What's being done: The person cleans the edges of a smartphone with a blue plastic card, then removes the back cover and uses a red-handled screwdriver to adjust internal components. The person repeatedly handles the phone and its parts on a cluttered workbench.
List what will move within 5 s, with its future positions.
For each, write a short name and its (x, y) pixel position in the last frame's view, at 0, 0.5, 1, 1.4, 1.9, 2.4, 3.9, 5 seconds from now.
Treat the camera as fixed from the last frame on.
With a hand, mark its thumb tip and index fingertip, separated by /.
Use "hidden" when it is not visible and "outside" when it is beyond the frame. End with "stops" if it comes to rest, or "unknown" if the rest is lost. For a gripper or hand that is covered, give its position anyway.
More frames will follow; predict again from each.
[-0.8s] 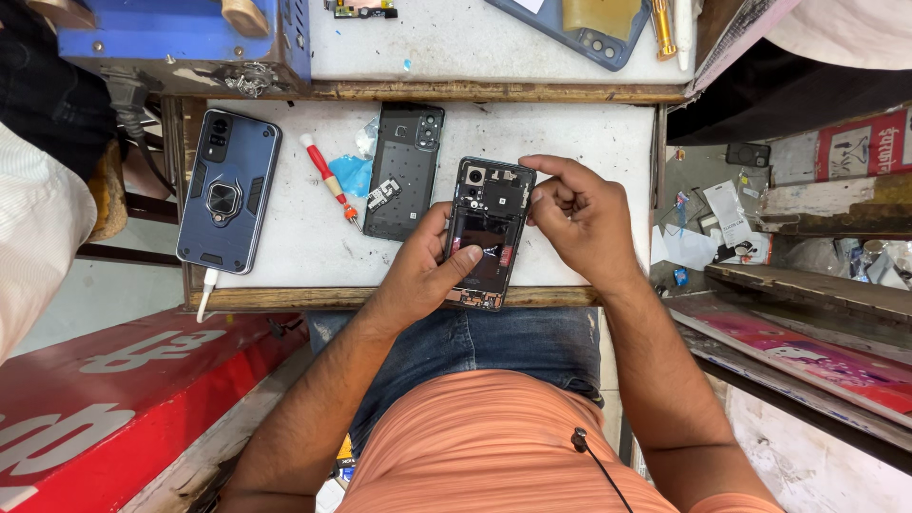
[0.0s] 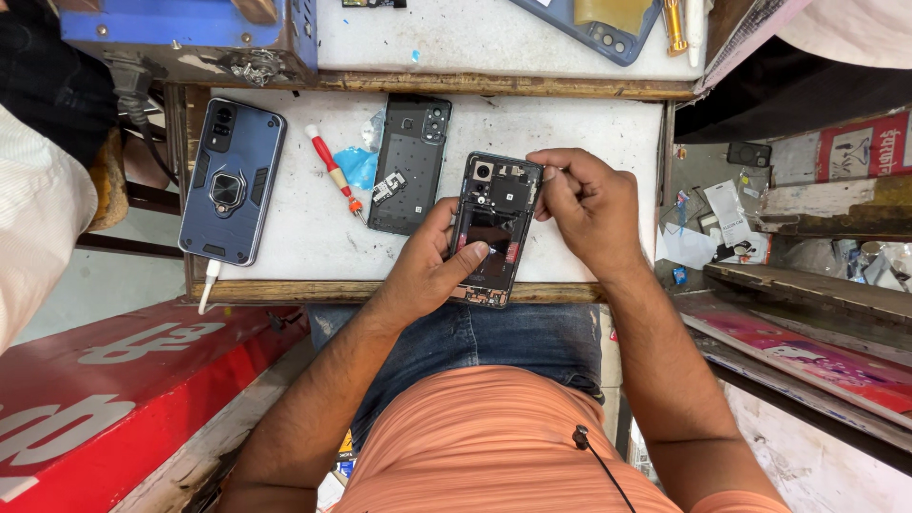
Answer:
black smartphone with exposed internals: (493, 229) (495, 226) (497, 224) (490, 221) (495, 225) (496, 226) (495, 224) (468, 210)
left hand: (482, 246)/(485, 210) (488, 244)/(489, 210) (492, 241)/(488, 206) (484, 238)/(484, 203) (485, 244)/(486, 208) (484, 245)/(487, 205) (489, 242)/(483, 206) (465, 227)/(463, 195)
right hand: (548, 171)/(534, 159) (551, 173)/(547, 170) (551, 164)/(558, 165) (593, 137)/(604, 155) (543, 174)/(530, 155) (547, 176)/(532, 155) (545, 160)/(552, 159) (510, 250)/(495, 207)

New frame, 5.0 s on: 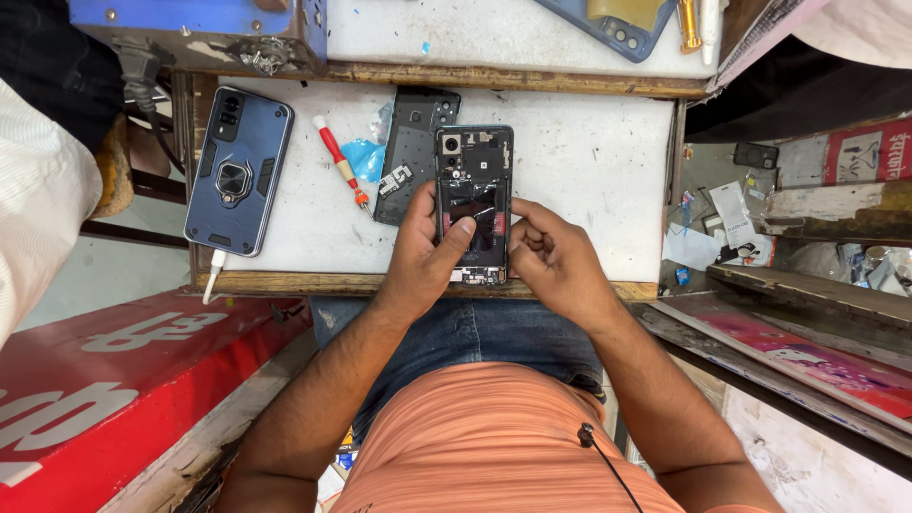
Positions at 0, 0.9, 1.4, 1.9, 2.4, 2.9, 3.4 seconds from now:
left hand: (472, 223)/(469, 191) (466, 222)/(472, 189) (463, 215)/(465, 177) stops
right hand: (516, 246)/(501, 203) (503, 244)/(488, 201) (506, 281)/(488, 200) (506, 274)/(489, 199) (506, 269)/(494, 197) (507, 262)/(493, 204) (509, 261)/(492, 205)

